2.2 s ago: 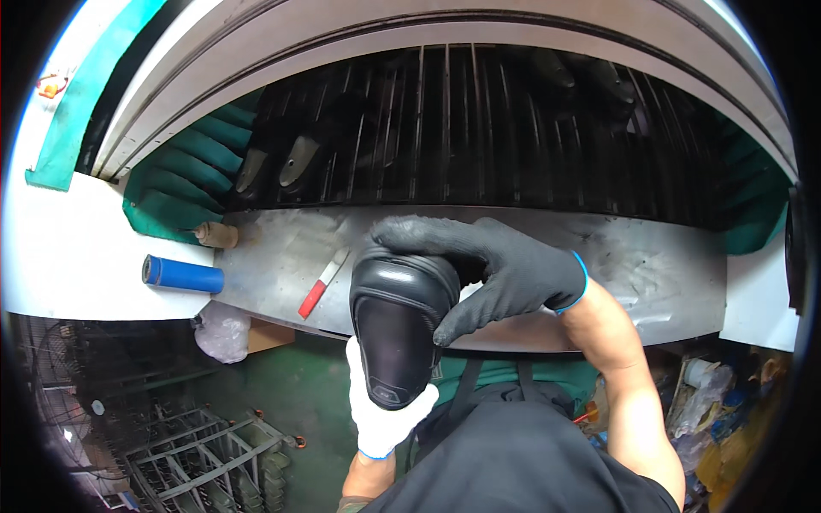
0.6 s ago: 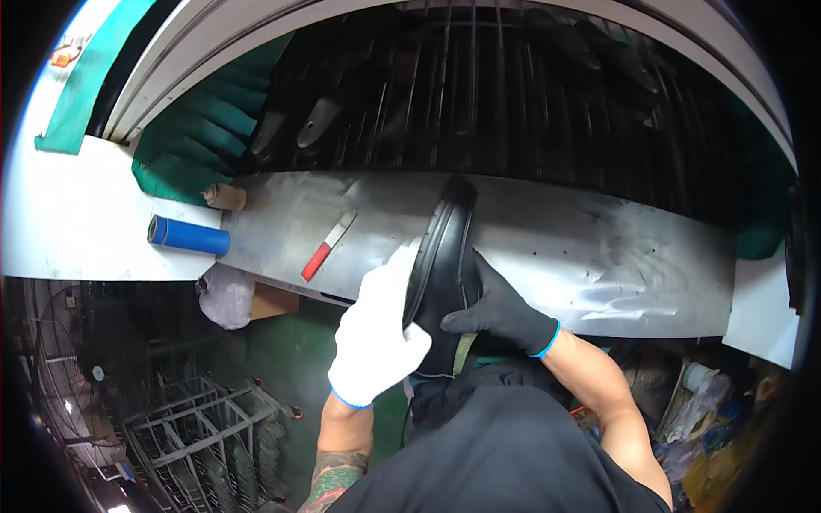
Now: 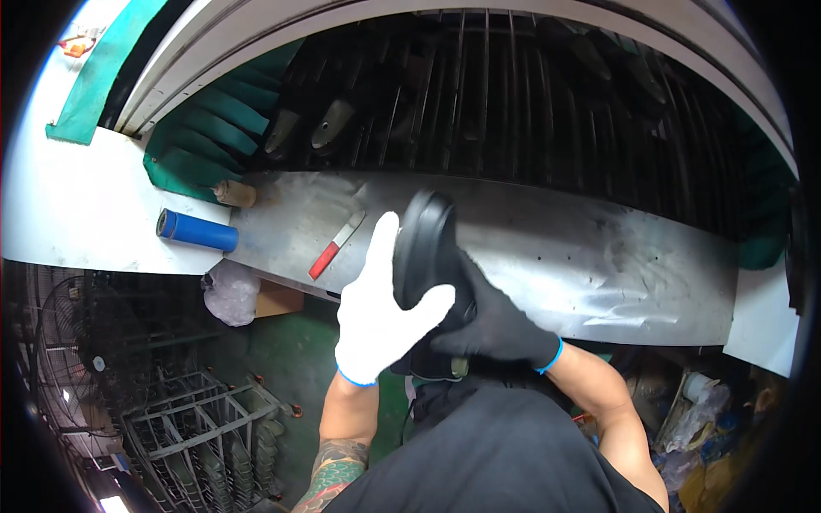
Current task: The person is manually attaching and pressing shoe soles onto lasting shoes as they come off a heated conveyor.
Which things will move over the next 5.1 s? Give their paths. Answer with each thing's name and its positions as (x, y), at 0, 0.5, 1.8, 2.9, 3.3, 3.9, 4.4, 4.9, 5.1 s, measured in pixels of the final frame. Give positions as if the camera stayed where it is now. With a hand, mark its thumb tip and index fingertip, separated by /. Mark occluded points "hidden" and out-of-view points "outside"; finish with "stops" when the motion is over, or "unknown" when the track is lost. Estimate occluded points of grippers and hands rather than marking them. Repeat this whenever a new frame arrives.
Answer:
black leather shoe on green last: (430, 276) (437, 267) (418, 252) (418, 226) (422, 263) (467, 262) (441, 263) (446, 297) (456, 313)
left hand: (431, 288)/(377, 221) (405, 321)/(356, 281) (374, 281)/(374, 161) (349, 215)/(362, 158) (416, 314)/(345, 231) (455, 342)/(448, 316) (402, 286)/(385, 182) (342, 255)/(415, 232) (369, 280)/(420, 249)
right hand: (437, 335)/(444, 250) (509, 245)/(499, 215) (439, 297)/(433, 186) (422, 258)/(426, 160) (437, 309)/(425, 232) (488, 329)/(462, 297) (497, 353)/(508, 269) (506, 373)/(498, 288) (510, 378)/(499, 289)

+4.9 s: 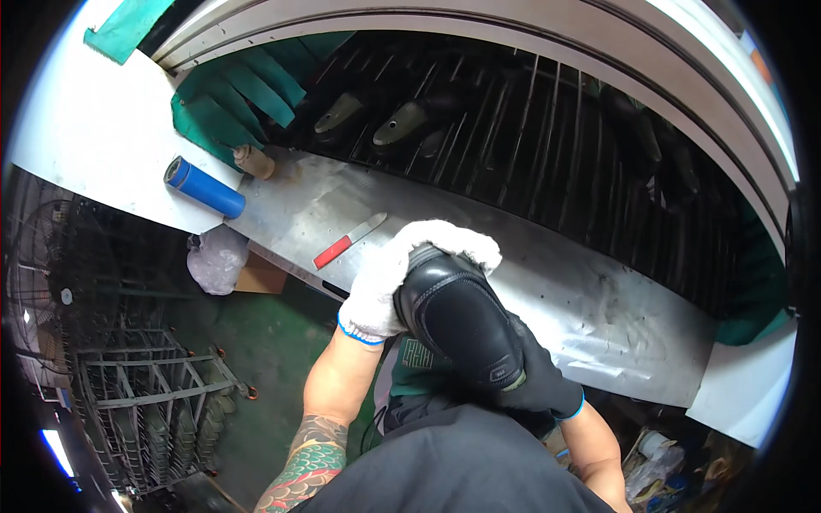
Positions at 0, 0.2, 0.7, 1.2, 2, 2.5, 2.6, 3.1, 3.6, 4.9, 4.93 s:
black leather shoe on green last: (462, 314) (468, 328) (480, 328) (514, 296) (593, 169) (613, 125) stops
black leather shoe on green last: (416, 118) (416, 118) (416, 118) (416, 118) (416, 118) (416, 118) (416, 118) (421, 118) (365, 280) (462, 298) (462, 298)
black rubber sole: hidden hidden hidden hidden hidden hidden hidden (520, 244) (476, 240) (462, 236) (462, 236)
left hand: (389, 253)/(458, 248) (415, 283)/(461, 264) (425, 276)/(435, 264) (440, 290)/(438, 287) (457, 301)/(441, 307) (430, 260)/(435, 240) (416, 210)/(410, 173) (402, 143)/(412, 133) (376, 306)/(411, 286) (442, 360)/(393, 297) (441, 359)/(392, 296)
right hand: (490, 397)/(501, 316) (493, 402)/(501, 317) (496, 393)/(473, 352) (528, 347)/(519, 303) (553, 108)/(551, 92) (551, 134)/(549, 113) (566, 200)/(561, 175) (552, 224)/(558, 202) (517, 166)/(498, 159) (491, 332)/(488, 210) (491, 330)/(487, 209)

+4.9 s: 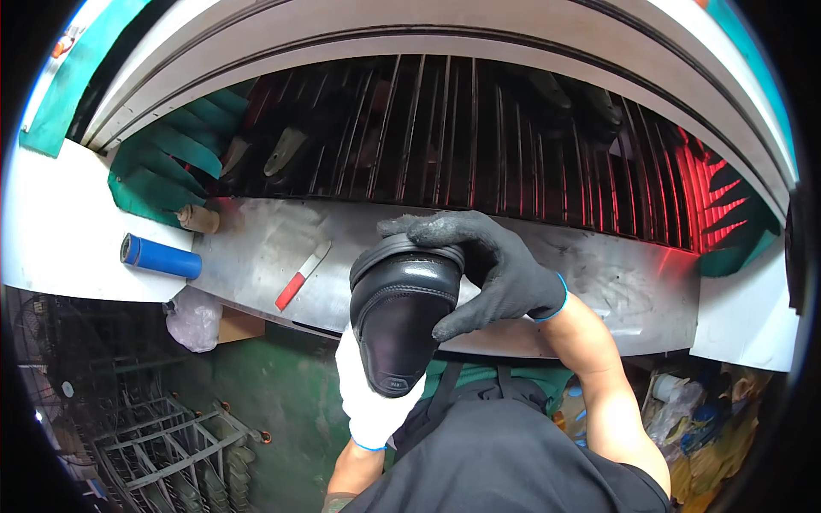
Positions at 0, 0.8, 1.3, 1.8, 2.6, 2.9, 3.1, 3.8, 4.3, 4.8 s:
black leather shoe on green last: (403, 323) (397, 326) (376, 317) (378, 324) (440, 327) (441, 339) (440, 328) (430, 299) (399, 293) (406, 293)
black rubber sole: (404, 249) (403, 254) (403, 269) (386, 276) (415, 299) (414, 301) (418, 294) (396, 279) (352, 285) (358, 283)
left hand: (417, 372)/(350, 326) (417, 373)/(347, 325) (420, 400)/(365, 327) (413, 392)/(387, 324) (412, 373)/(395, 329) (400, 373)/(396, 341) (419, 358)/(398, 327) (389, 349)/(351, 311) (375, 348)/(325, 216) (379, 336)/(350, 210)
right hand: (443, 345)/(405, 228) (437, 347)/(394, 240) (418, 353)/(363, 206) (423, 351)/(398, 244) (438, 357)/(423, 281) (448, 363)/(416, 291) (438, 356)/(418, 280) (480, 263)/(471, 235) (411, 329)/(404, 199) (413, 337)/(397, 199)

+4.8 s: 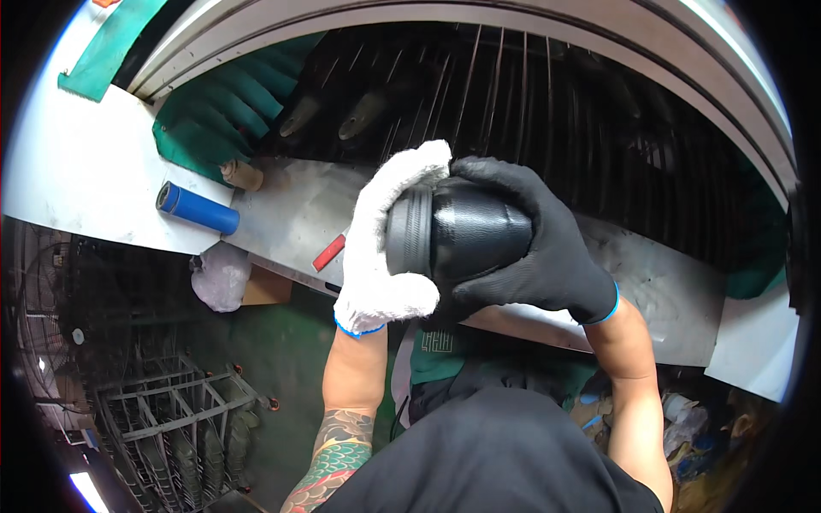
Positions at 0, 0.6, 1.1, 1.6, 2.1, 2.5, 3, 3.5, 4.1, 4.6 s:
black leather shoe on green last: (472, 241) (454, 231) (445, 223) (414, 236) (469, 253) (465, 283) (489, 279) (423, 322) (464, 298) (558, 160)
black rubber sole: (410, 241) (404, 230) (393, 213) (373, 262) (408, 251) (421, 282) (446, 271) (405, 268) (422, 258) (529, 162)
left hand: (437, 285)/(416, 164) (414, 270)/(414, 137) (389, 220)/(393, 123) (362, 216)/(373, 178) (440, 290)/(369, 203) (439, 362)/(385, 291) (456, 352)/(460, 331) (359, 323)/(420, 236) (399, 258)/(432, 223) (435, 282)/(436, 264)
right hand: (461, 299)/(462, 161) (459, 292)/(456, 168) (449, 283)/(453, 168) (423, 281)/(418, 176) (455, 304)/(467, 209) (492, 325)/(474, 261) (495, 343)/(490, 283) (475, 373)/(474, 301) (505, 367)/(496, 276) (577, 168)/(567, 147)

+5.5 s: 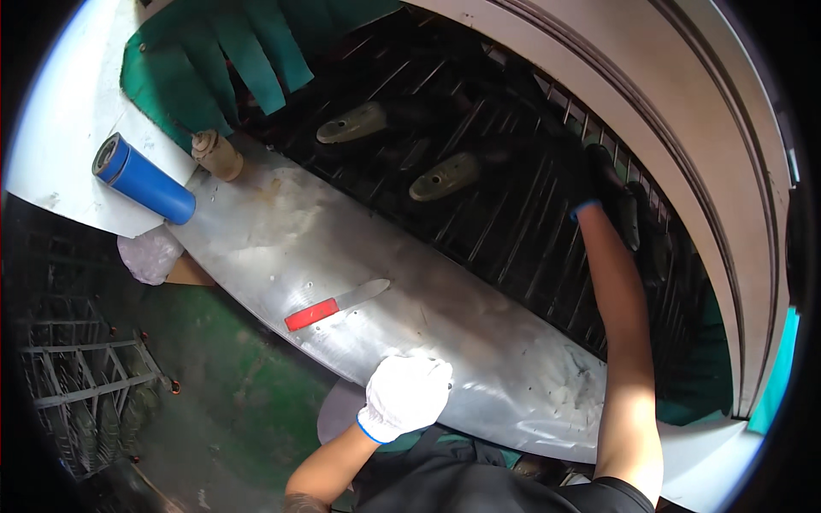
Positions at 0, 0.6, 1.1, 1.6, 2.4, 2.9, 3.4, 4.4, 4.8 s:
black leather shoe on green last: (462, 169) (462, 169) (475, 204) (417, 423) (513, 448) (512, 450) (513, 451) (490, 404) (513, 436)
black rubber sole: hidden (508, 324) (508, 324) (479, 324) (515, 363) (485, 347) (481, 348) (475, 324) (457, 375)
left hand: (440, 383)/(438, 382) (424, 255)/(430, 208) (426, 226)/(435, 200) (420, 469)/(422, 387) (435, 441)/(402, 401) (436, 443)/(404, 399) (436, 445)/(405, 403) (436, 454)/(392, 390) (429, 464)/(442, 445)
right hand: (539, 141)/(542, 127) (511, 370)/(512, 355) (526, 286)/(536, 261) (540, 315)/(548, 289) (526, 465)/(572, 385) (526, 463)/(567, 391) (527, 468)/(561, 378) (463, 445)/(498, 340) (483, 438)/(488, 357)

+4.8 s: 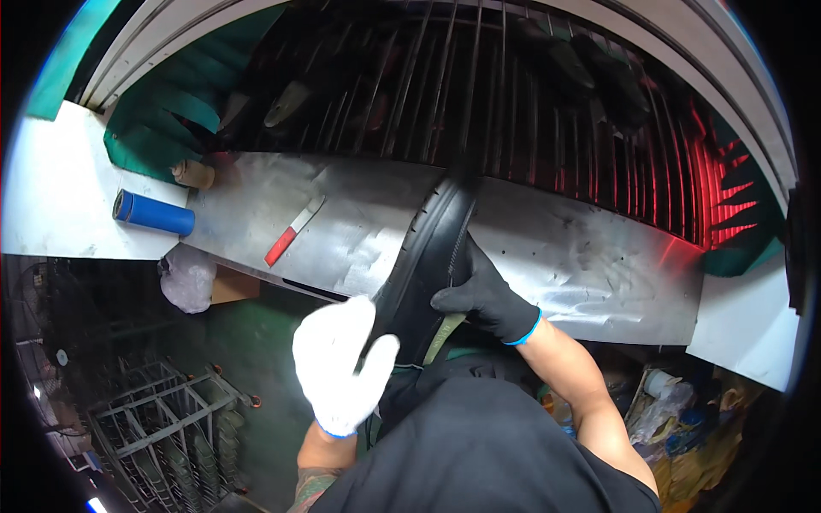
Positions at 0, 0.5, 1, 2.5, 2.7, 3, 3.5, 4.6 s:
black leather shoe on green last: (430, 280) (430, 297) (399, 300) (389, 229) (404, 216) (394, 224) (351, 254) (425, 280)
black rubber sole: (410, 256) (417, 254) (369, 278) (305, 220) (338, 211) (315, 207) (298, 248) (395, 282)
left hand: (382, 345)/(371, 310) (398, 330)/(397, 310) (368, 256)/(370, 235) (299, 261)/(286, 165) (302, 258)/(305, 127) (298, 253)/(325, 148) (271, 268)/(312, 181) (398, 354)/(352, 294)
right hand: (431, 305)/(424, 226) (438, 314)/(414, 241) (407, 352)/(418, 236) (397, 292)/(376, 157) (406, 275)/(399, 150) (402, 274)/(405, 161) (363, 305)/(366, 195) (460, 314)/(417, 282)

